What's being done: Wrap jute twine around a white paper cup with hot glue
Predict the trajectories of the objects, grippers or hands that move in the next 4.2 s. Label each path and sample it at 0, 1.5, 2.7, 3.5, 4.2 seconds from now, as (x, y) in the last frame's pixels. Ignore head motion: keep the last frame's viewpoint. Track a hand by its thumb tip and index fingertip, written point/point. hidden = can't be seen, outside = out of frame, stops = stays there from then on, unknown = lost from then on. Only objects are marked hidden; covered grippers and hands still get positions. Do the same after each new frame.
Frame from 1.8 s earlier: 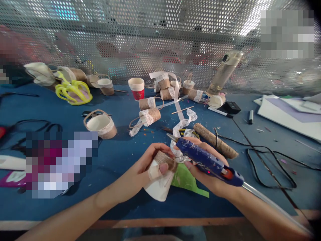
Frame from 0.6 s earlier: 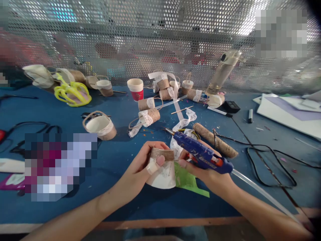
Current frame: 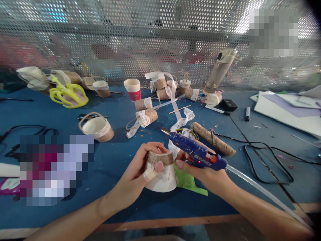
white paper cup with twine band: (160, 172) (159, 174) (159, 176) (162, 168) (158, 164)
blue hot glue gun: (196, 151) (192, 152) (191, 150) (195, 152) (211, 152)
left hand: (159, 162)/(161, 157) (160, 165)/(162, 155) (154, 166)/(159, 161) (159, 153)/(160, 147) (150, 146)/(159, 146)
right hand: (176, 163)/(181, 160) (172, 167)/(182, 160) (174, 165)/(180, 161) (177, 160)/(181, 157) (186, 157)/(195, 157)

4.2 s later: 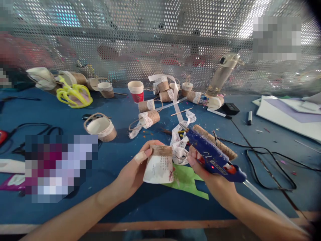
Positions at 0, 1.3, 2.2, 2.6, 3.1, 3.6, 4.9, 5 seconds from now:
white paper cup with twine band: (160, 165) (162, 172) (164, 169) (166, 169) (167, 171) (162, 166) (149, 158) (149, 157)
blue hot glue gun: (213, 155) (203, 161) (201, 163) (199, 162) (193, 167) (209, 149) (203, 175) (203, 175)
left hand: (152, 147)/(161, 147) (160, 156)/(170, 153) (164, 160)/(168, 146) (165, 162)/(169, 147) (169, 165)/(171, 148) (163, 160)/(166, 144) (143, 149)/(153, 134) (143, 149)/(152, 133)
right hand: (188, 159)/(196, 159) (182, 162)/(188, 158) (184, 159)/(189, 157) (183, 161)/(189, 156) (187, 166)/(193, 165) (193, 149)/(195, 146) (189, 171)/(205, 174) (190, 172)/(206, 175)

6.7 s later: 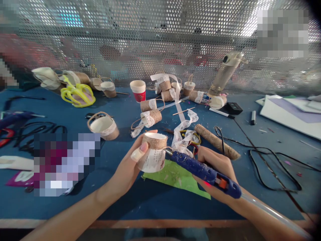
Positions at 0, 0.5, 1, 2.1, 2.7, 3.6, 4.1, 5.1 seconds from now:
white paper cup with twine band: (152, 153) (153, 152) (153, 152) (153, 152) (150, 149) (162, 160) stops
blue hot glue gun: (203, 172) (202, 172) (203, 170) (202, 169) (219, 162) (205, 153) (200, 150) (204, 146)
left hand: (145, 141)/(154, 131) (146, 139)/(154, 131) (146, 139)/(155, 134) (146, 139)/(156, 137) (141, 134)/(153, 134) (158, 145)/(168, 144) (157, 145)/(168, 145) (157, 148)/(163, 137)
right hand: (196, 170)/(210, 172) (198, 172)/(209, 172) (196, 169)/(211, 171) (196, 168)/(209, 170) (200, 166)/(210, 169) (186, 157)/(188, 159) (180, 161)/(184, 156) (185, 157)/(194, 159)

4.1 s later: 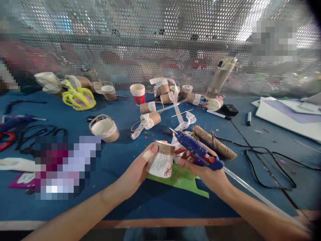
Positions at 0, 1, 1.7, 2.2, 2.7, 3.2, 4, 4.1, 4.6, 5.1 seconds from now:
white paper cup with twine band: (161, 160) (162, 158) (166, 162) (166, 163) (165, 164) (163, 164) (166, 161) (167, 161) (167, 161) (169, 164)
blue hot glue gun: (198, 150) (201, 146) (200, 146) (199, 148) (198, 153) (201, 157) (199, 157) stops
left hand: (157, 146)/(167, 145) (157, 149)/(163, 138) (158, 152)/(165, 144) (159, 153)/(167, 144) (158, 151)/(174, 148) (161, 149)/(169, 148) (165, 158)/(166, 145) (166, 159)/(166, 145) (166, 160)/(165, 144) (165, 156)/(168, 146)
right hand: (178, 161)/(183, 156) (183, 156)/(192, 159) (182, 157)/(190, 158) (180, 157)/(189, 158) (177, 162)/(186, 160) (179, 165)/(186, 160) (183, 161)/(186, 159) stops

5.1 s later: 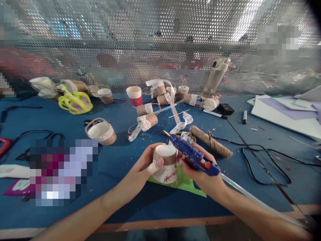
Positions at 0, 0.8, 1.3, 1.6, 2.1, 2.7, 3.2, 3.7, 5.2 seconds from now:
white paper cup with twine band: (165, 165) (165, 166) (166, 166) (167, 166) (165, 166) (161, 164) (163, 177) (157, 177) (152, 159)
blue hot glue gun: (193, 155) (193, 155) (194, 156) (194, 155) (194, 152) (199, 154) (205, 158) (199, 164) (206, 148)
left hand: (161, 158)/(164, 147) (161, 156)/(166, 148) (161, 156)/(167, 149) (161, 158)/(166, 149) (160, 163)/(163, 148) (153, 151)/(159, 141) (163, 158)/(170, 161) (157, 154)/(168, 160) (143, 146)/(149, 131)
right hand: (179, 161)/(182, 159) (179, 162)/(182, 159) (179, 162)/(183, 161) (179, 164)/(183, 160) (180, 163)/(186, 158) (182, 157)/(184, 155) (184, 159)/(185, 157) (182, 159)/(177, 148) (190, 152)/(196, 152)

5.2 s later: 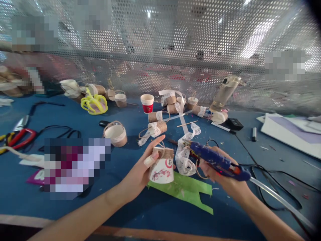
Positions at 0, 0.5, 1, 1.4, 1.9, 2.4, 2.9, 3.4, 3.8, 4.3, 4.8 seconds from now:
blue hot glue gun: (217, 161) (210, 183) (208, 190) stops
left hand: (155, 152)/(160, 137) (156, 152)/(161, 139) (162, 157)/(165, 140) (159, 157)/(162, 140) (159, 158)/(160, 139) (155, 155)/(160, 142) (155, 153)/(163, 142) (155, 154)/(163, 143) (156, 153)/(164, 142) (156, 152)/(165, 145) (155, 150)/(167, 145)
right hand: (200, 163)/(206, 164) (197, 181)/(210, 185) (200, 181)/(211, 187) (201, 183)/(213, 186) (202, 185)/(214, 187) (204, 187)/(214, 187) (205, 188)/(215, 188) (203, 187)/(214, 188) stops

